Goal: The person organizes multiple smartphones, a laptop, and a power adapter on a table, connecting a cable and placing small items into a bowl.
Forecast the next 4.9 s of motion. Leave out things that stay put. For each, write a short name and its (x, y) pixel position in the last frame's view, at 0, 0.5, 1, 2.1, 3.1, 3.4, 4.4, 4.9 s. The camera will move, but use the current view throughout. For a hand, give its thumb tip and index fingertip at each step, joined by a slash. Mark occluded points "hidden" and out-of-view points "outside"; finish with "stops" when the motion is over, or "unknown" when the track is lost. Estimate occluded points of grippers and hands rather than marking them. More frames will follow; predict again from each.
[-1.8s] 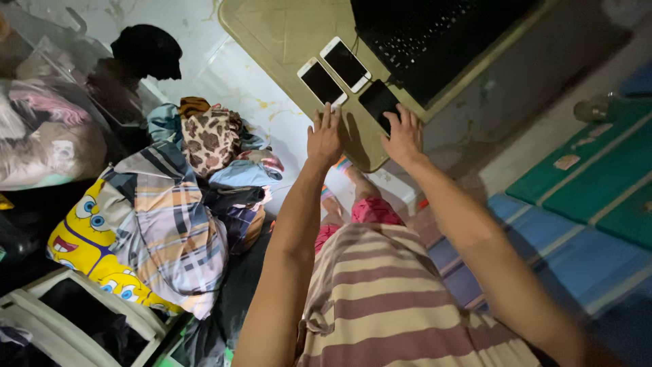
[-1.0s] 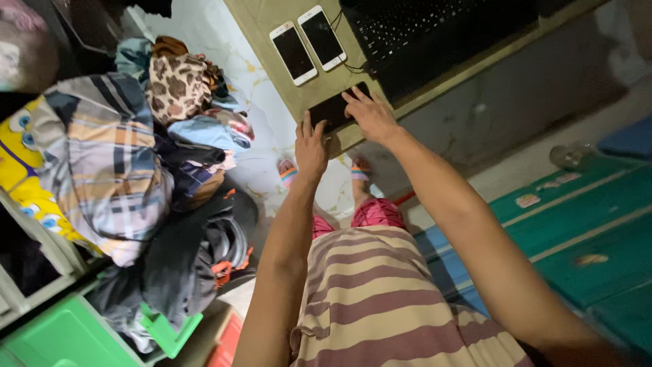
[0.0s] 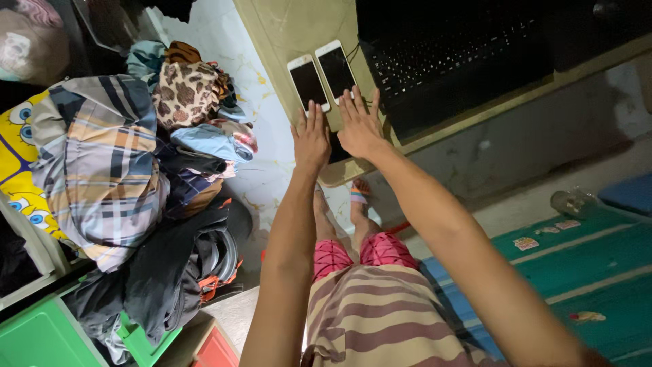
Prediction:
black smartphone: (339, 146) (339, 146) (348, 134) (349, 128) stops
white smartphone: (336, 71) (343, 83) stops
left hand: (327, 127)/(317, 105) (344, 157)/(328, 134) (347, 152)/(331, 127) (338, 141)/(322, 116) outside outside outside outside
right hand: (341, 133)/(344, 98) (351, 150)/(352, 118) (357, 148)/(352, 122) (348, 142)/(350, 109) outside outside outside outside

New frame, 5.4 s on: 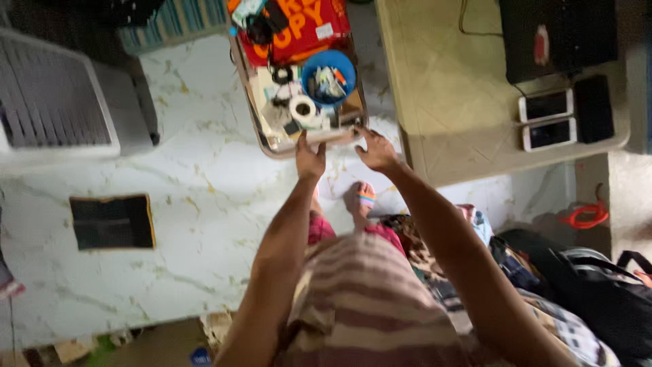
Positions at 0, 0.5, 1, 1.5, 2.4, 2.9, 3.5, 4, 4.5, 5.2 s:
white toilet paper roll: (303, 109) (306, 119) (294, 116) (307, 110) (372, 136) (430, 141) (446, 113) (443, 86) (450, 81) (450, 81)
blue plastic bowl of small items: (329, 77) (331, 83) (331, 84) (391, 107) (443, 124) (450, 115) (439, 123) (436, 109) (440, 102) (440, 102)
left hand: (323, 143)/(303, 128) (322, 140)/(309, 125) (302, 135)/(296, 129) (315, 115)/(297, 117) (367, 145)/(351, 115) (426, 151)/(417, 111) (454, 123)/(439, 97) (441, 96)/(439, 75) (350, 134)/(329, 134) (290, 114)/(272, 112)
right hand: (356, 150)/(357, 128) (341, 123)/(343, 97) (339, 114)/(347, 107) (384, 148)/(406, 138) (432, 162)/(458, 136) (449, 122)/(436, 115) (456, 158)/(463, 122) (445, 144)/(462, 128) (434, 147)/(437, 123) (331, 123)/(327, 112)

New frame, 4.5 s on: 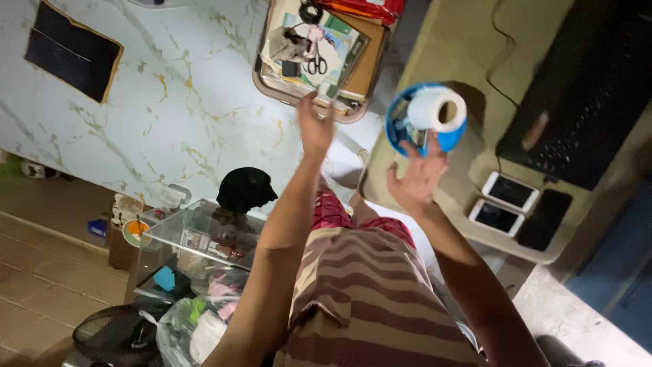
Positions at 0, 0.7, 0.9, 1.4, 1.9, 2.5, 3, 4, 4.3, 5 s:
blue plastic bowl of small items: (425, 122) (425, 122) (425, 122) (425, 122) (425, 122) (425, 122) (424, 120) (413, 114) (413, 117) (438, 130)
black-handled scissors: (316, 62) (316, 62) (316, 62) (343, 77) (361, 95) (409, 165) (450, 124) (455, 122) (454, 114) (465, 120)
crumpled grey cloth: (289, 44) (289, 44) (281, 32) (328, 68) (325, 58) stops
left hand: (333, 104)/(315, 92) (295, 53)/(280, 39) (285, 58)/(278, 44) (323, 93)/(322, 73) (317, 81)/(333, 78) (403, 174)/(402, 158) (440, 121)/(434, 116) (453, 124)/(454, 101) (463, 121)/(443, 85) (323, 64)/(317, 53)
right hand: (394, 163)/(408, 140) (329, 88)/(332, 76) (324, 76)/(335, 65) (343, 82)/(349, 85) (361, 97)/(372, 103) (414, 150)/(398, 146) (454, 132)/(440, 126) (437, 124)/(462, 104) (447, 113)/(461, 92) (350, 80)/(369, 43)

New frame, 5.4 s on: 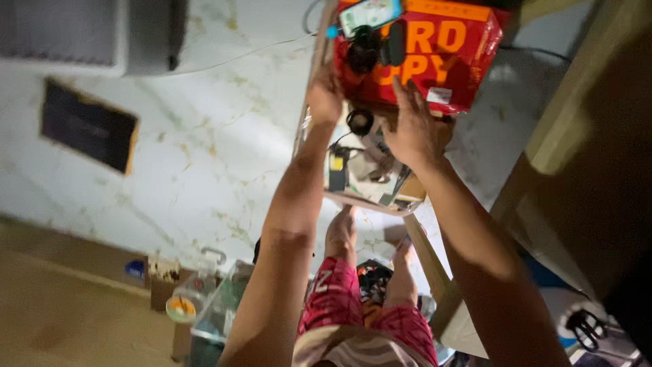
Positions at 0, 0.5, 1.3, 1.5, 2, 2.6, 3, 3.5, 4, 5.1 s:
blue plastic bowl of small items: (545, 296) (545, 296) (545, 296) (529, 296) (519, 283) (540, 326) stops
light blue bottle: (367, 15) (369, 19) outside outside (537, 334) (530, 322) stops
black webcam with cable: (383, 46) (383, 46) (383, 46) (383, 46) (383, 46) (383, 46) (383, 46) (395, 52) (444, 31) outside
left hand: (323, 75)/(318, 59) (335, 49)/(331, 40) (465, 353)/(457, 326) outside (524, 298)/(552, 290) (465, 316)/(460, 273) (386, 121)/(382, 110) (379, 65)/(371, 55) (413, 68)/(418, 66) outside
right hand: (380, 119)/(393, 75) (390, 113)/(412, 74) (496, 341)/(504, 336) (508, 341)/(515, 336) (515, 328)/(509, 320) (478, 290)/(454, 231) (429, 110)/(437, 91) (441, 106)/(450, 88) (513, 118)/(526, 90) outside

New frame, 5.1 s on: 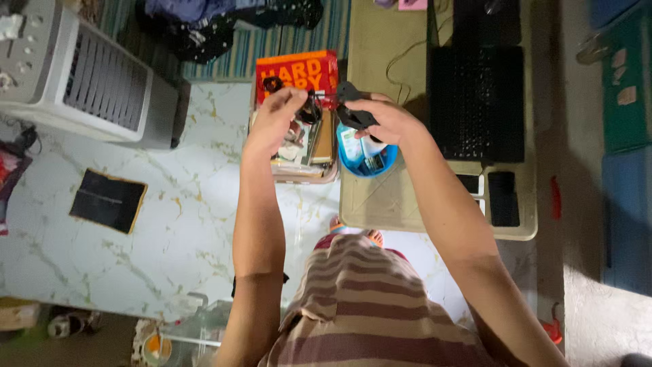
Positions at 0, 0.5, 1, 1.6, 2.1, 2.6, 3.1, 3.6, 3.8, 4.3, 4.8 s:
black webcam with cable: (352, 104) (371, 85) (425, 83) (456, 106) (461, 114) (463, 100) (462, 103) (448, 106) (462, 109) (465, 101) (455, 98)
left hand: (302, 92)/(307, 98) (322, 81)/(327, 72) (380, 94)/(376, 83) (436, 111)/(430, 108) (431, 120)/(426, 109) (431, 111)/(424, 105) (426, 120)/(424, 106) (435, 98)/(423, 100) (444, 98)/(427, 81) (380, 103)/(391, 110) (432, 104)/(425, 94)
right hand: (351, 106)/(346, 99) (371, 84)/(367, 77) (425, 75)/(419, 57) (451, 109)/(446, 82) (450, 123)/(445, 103) (450, 107)/(453, 97) (447, 100)/(444, 95) (436, 98)/(434, 93) (444, 107)/(438, 102) (464, 88)/(454, 85) (445, 88)/(443, 86)

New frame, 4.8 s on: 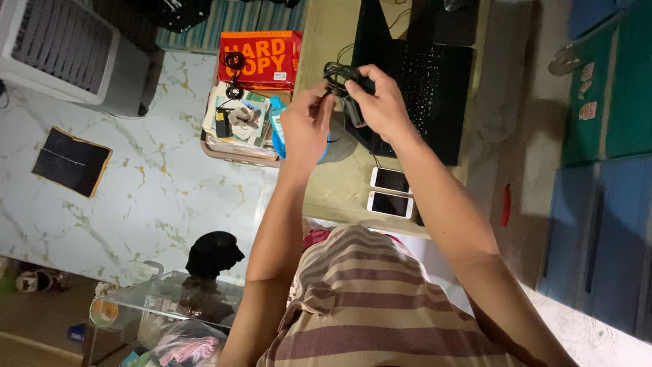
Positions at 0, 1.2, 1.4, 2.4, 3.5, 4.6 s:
black webcam with cable: (354, 94) (363, 117) (371, 92) (315, 1) (334, 5) (341, 15)
left hand: (331, 98)/(322, 86) (293, 78)/(289, 75) (214, 66)/(217, 61) outside (329, 18)/(334, 22) (344, 33)/(341, 19)
right hand: (348, 83)/(349, 81) (354, 112)/(349, 111) (361, 81)/(359, 62) (310, 7)/outside (332, 41)/outside (343, 53)/(362, 20)

